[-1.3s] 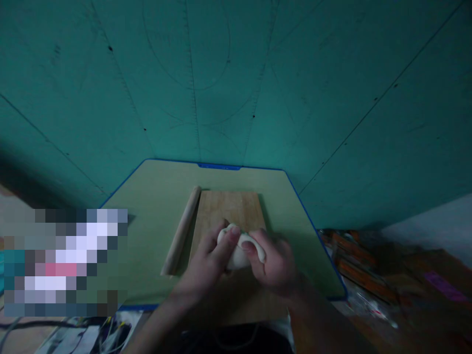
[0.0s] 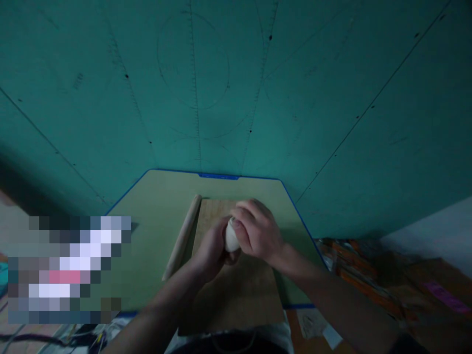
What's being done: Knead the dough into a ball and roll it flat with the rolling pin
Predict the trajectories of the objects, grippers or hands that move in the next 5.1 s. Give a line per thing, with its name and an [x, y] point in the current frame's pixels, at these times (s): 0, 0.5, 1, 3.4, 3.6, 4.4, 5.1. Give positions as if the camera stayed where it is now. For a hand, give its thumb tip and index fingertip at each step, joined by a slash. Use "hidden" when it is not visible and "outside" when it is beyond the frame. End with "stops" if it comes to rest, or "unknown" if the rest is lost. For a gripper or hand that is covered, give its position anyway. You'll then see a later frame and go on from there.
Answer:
lump of white dough: [232, 235] [228, 233] [223, 230] hidden [220, 246] [238, 228] [238, 242]
left hand: [236, 216]/[237, 233] [216, 202]/[241, 210] [222, 211]/[231, 209] unknown

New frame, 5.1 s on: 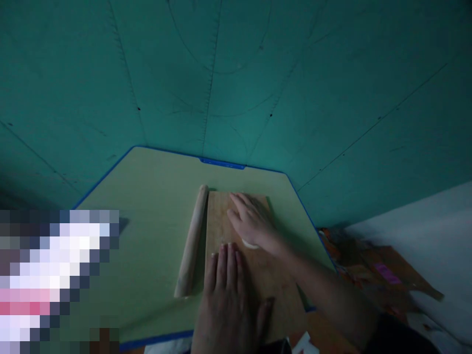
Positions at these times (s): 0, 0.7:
lump of white dough: [250, 242] [255, 226]
left hand: [266, 297]/[244, 250] [269, 344]/[273, 334]
right hand: [230, 209]/[227, 197] [242, 224]/[240, 226]

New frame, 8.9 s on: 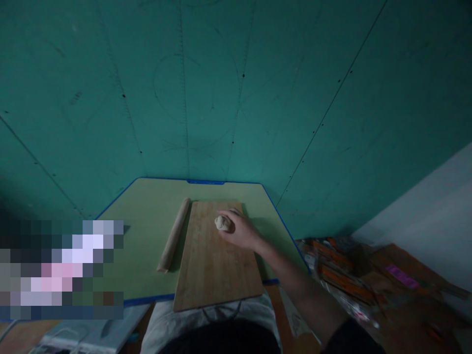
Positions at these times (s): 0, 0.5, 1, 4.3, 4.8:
lump of white dough: [223, 223] [225, 225] [226, 240] [228, 225] [234, 245]
right hand: [221, 232]/[215, 215] [221, 231]/[219, 220] [219, 242]/[214, 239] [219, 232]/[219, 225] [233, 244]/[228, 240]

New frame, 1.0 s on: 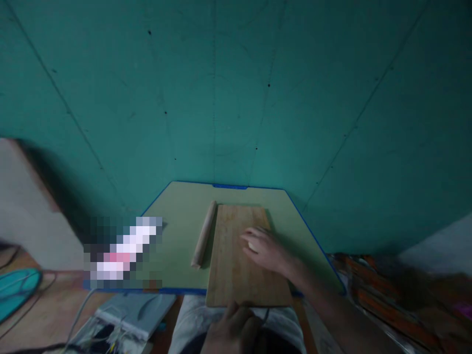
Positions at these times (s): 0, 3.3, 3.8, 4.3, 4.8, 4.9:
lump of white dough: [252, 245] [253, 230] [260, 251] [254, 242] [249, 235] [246, 233]
right hand: [246, 246]/[241, 242] [245, 236]/[245, 230] [260, 250]/[255, 244] [229, 229]/[234, 215] [248, 207]/[240, 209] [239, 236]/[238, 225]

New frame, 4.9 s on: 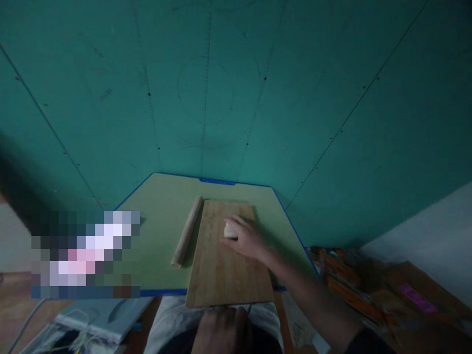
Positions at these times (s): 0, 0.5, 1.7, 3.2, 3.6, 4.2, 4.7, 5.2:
lump of white dough: [231, 230] [246, 248] [235, 220] [233, 262] [234, 261] [232, 275] [224, 254] [232, 267]
right hand: [224, 233]/[223, 221] [246, 239]/[236, 239] [230, 228]/[229, 217] [246, 243]/[244, 268] [244, 243]/[242, 263] [225, 273]/[245, 283] [231, 271]/[229, 256] [222, 302]/[221, 241]

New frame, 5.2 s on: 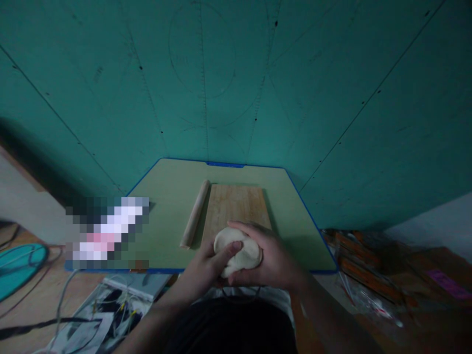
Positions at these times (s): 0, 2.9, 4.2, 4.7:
lump of white dough: [238, 251] [247, 204] [238, 219] [238, 219]
left hand: [243, 242]/[241, 248] [235, 185]/[243, 199] [446, 215]/[412, 187] [208, 187]/[208, 188]
right hand: [225, 287]/[225, 225] [257, 192]/[244, 201] unknown

